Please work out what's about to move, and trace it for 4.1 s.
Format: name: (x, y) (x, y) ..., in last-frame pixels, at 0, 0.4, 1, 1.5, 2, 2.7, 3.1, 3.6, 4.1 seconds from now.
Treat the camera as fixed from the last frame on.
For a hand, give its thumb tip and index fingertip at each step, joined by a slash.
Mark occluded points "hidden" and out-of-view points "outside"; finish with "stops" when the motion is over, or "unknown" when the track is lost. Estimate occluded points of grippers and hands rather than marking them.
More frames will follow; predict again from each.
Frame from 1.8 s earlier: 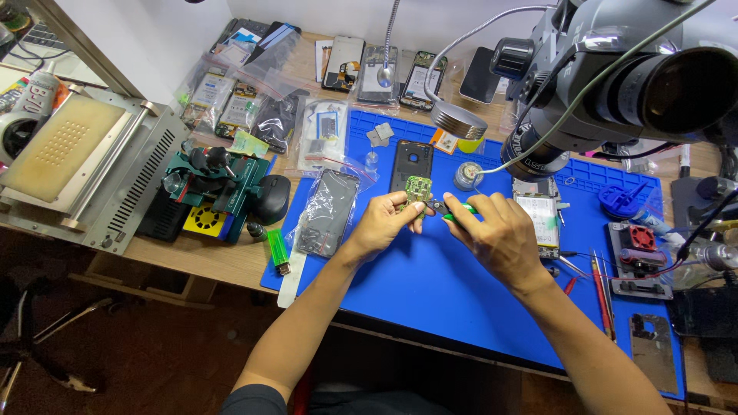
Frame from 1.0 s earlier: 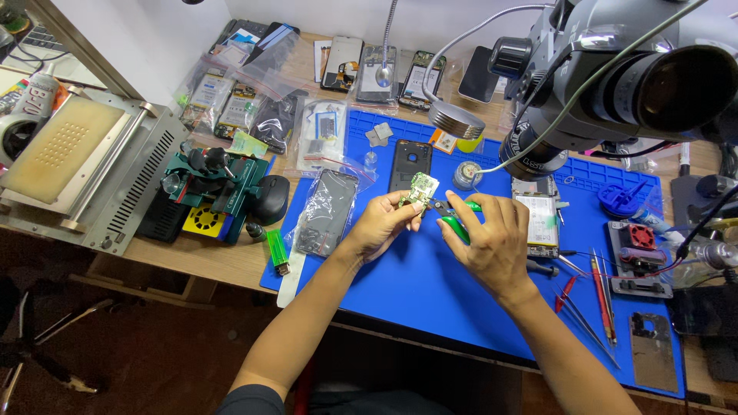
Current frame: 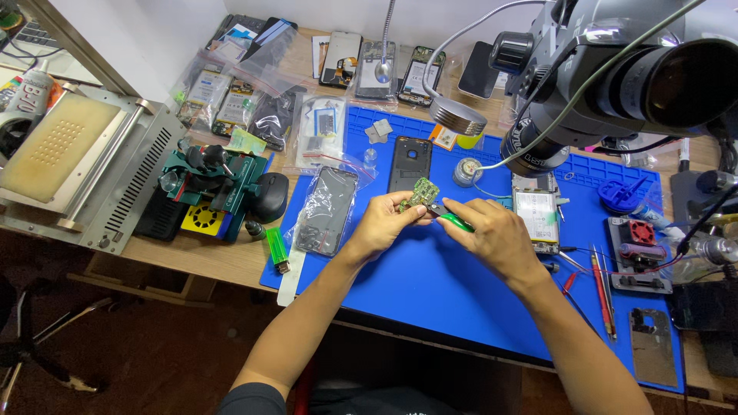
small green circuit board: (423, 194) (429, 199) (416, 192) (417, 192) (418, 193) (410, 192) stops
green-handled flush cutters: (452, 218) (453, 212) (460, 217) (453, 216) (450, 217) (465, 228) (465, 217) stops
left hand: (431, 206)/(429, 194) (431, 212)/(433, 202) (421, 206)/(425, 192) (423, 212)/(427, 183) (421, 210)/(425, 183) (415, 209)/(420, 181) (416, 211)/(419, 180) (417, 207)/(420, 182) (417, 205)/(417, 182)
right hand: (444, 220)/(446, 203) (457, 215)/(449, 215) (443, 220)/(452, 194) (439, 218)/(448, 194) (437, 218)/(444, 200) (459, 230)/(458, 223) (454, 222)/(455, 201) (456, 222)/(457, 189) (444, 217)/(454, 194)

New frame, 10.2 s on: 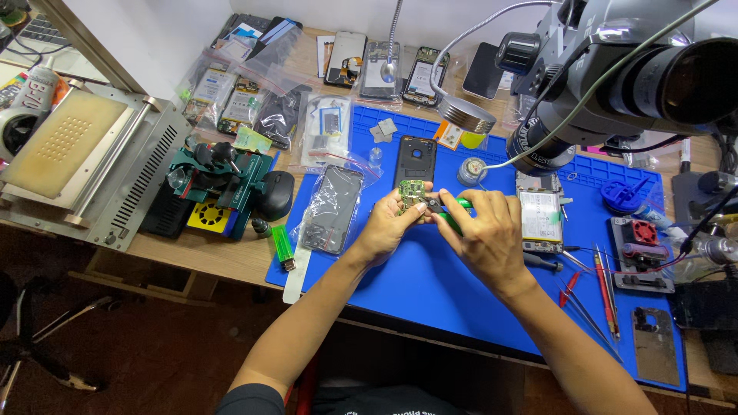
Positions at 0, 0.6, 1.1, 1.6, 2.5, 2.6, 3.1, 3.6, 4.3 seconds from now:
small green circuit board: (412, 193) (412, 193) (413, 194) (415, 195) (428, 203) (429, 202) (426, 201) (435, 214) (421, 201)
green-handled flush cutters: (447, 210) (447, 211) (449, 212) (475, 216) (464, 225) (462, 223) (458, 224) (461, 226) (475, 221)
left hand: (428, 202)/(431, 185) (428, 202)/(429, 184) (429, 205)/(431, 187) (429, 211)/(437, 187) (436, 223)/(441, 191) (435, 222)/(440, 191) (434, 217)/(440, 192) (436, 232)/(444, 209) (431, 218)/(434, 187)
right hand: (439, 213)/(445, 195) (436, 214)/(442, 196) (441, 216)/(446, 197) (463, 218)/(471, 195) (451, 226)/(457, 204) (449, 225)/(457, 203) (446, 226)/(451, 207) (463, 228)/(459, 226) (460, 225)/(467, 201)

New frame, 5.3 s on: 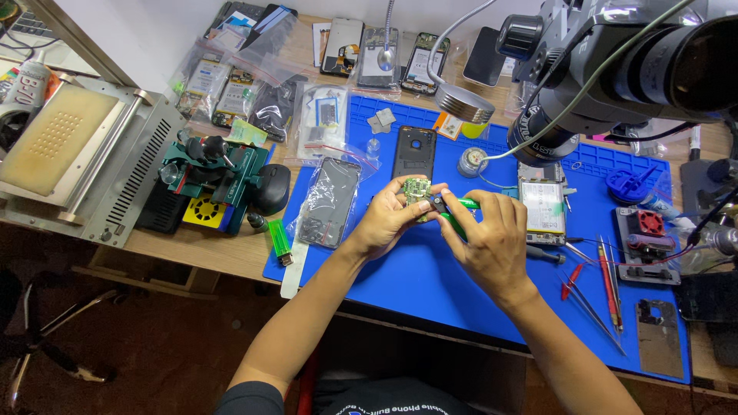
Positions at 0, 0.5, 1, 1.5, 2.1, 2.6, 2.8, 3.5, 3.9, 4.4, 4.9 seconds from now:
small green circuit board: (416, 189) (429, 195) (426, 194) (425, 186) (423, 191) (425, 191) (407, 174) (406, 178) stops
green-handled flush cutters: (453, 211) (460, 215) (456, 214) (455, 215) (460, 210) (453, 215) (458, 206) (443, 202) (442, 202) (435, 201) (435, 199)
left hand: (430, 204)/(425, 177) (437, 213)/(437, 182) (431, 208)/(430, 178) (431, 199)/(425, 170) (427, 203)/(427, 176) (419, 192)/(417, 185) (405, 183)/(399, 179) (416, 192)/(411, 166) (417, 193)/(411, 166) (416, 188)/(412, 160) (417, 189)/(418, 165)
right hand: (443, 215)/(447, 194) (451, 218)/(451, 197) (448, 218)/(451, 198) (441, 214)/(451, 201) (453, 209)/(449, 206) (436, 216)/(443, 197) (441, 213)/(450, 190) (434, 207)/(438, 184) (431, 204)/(437, 181) (424, 203)/(428, 180) (425, 204)/(426, 181)

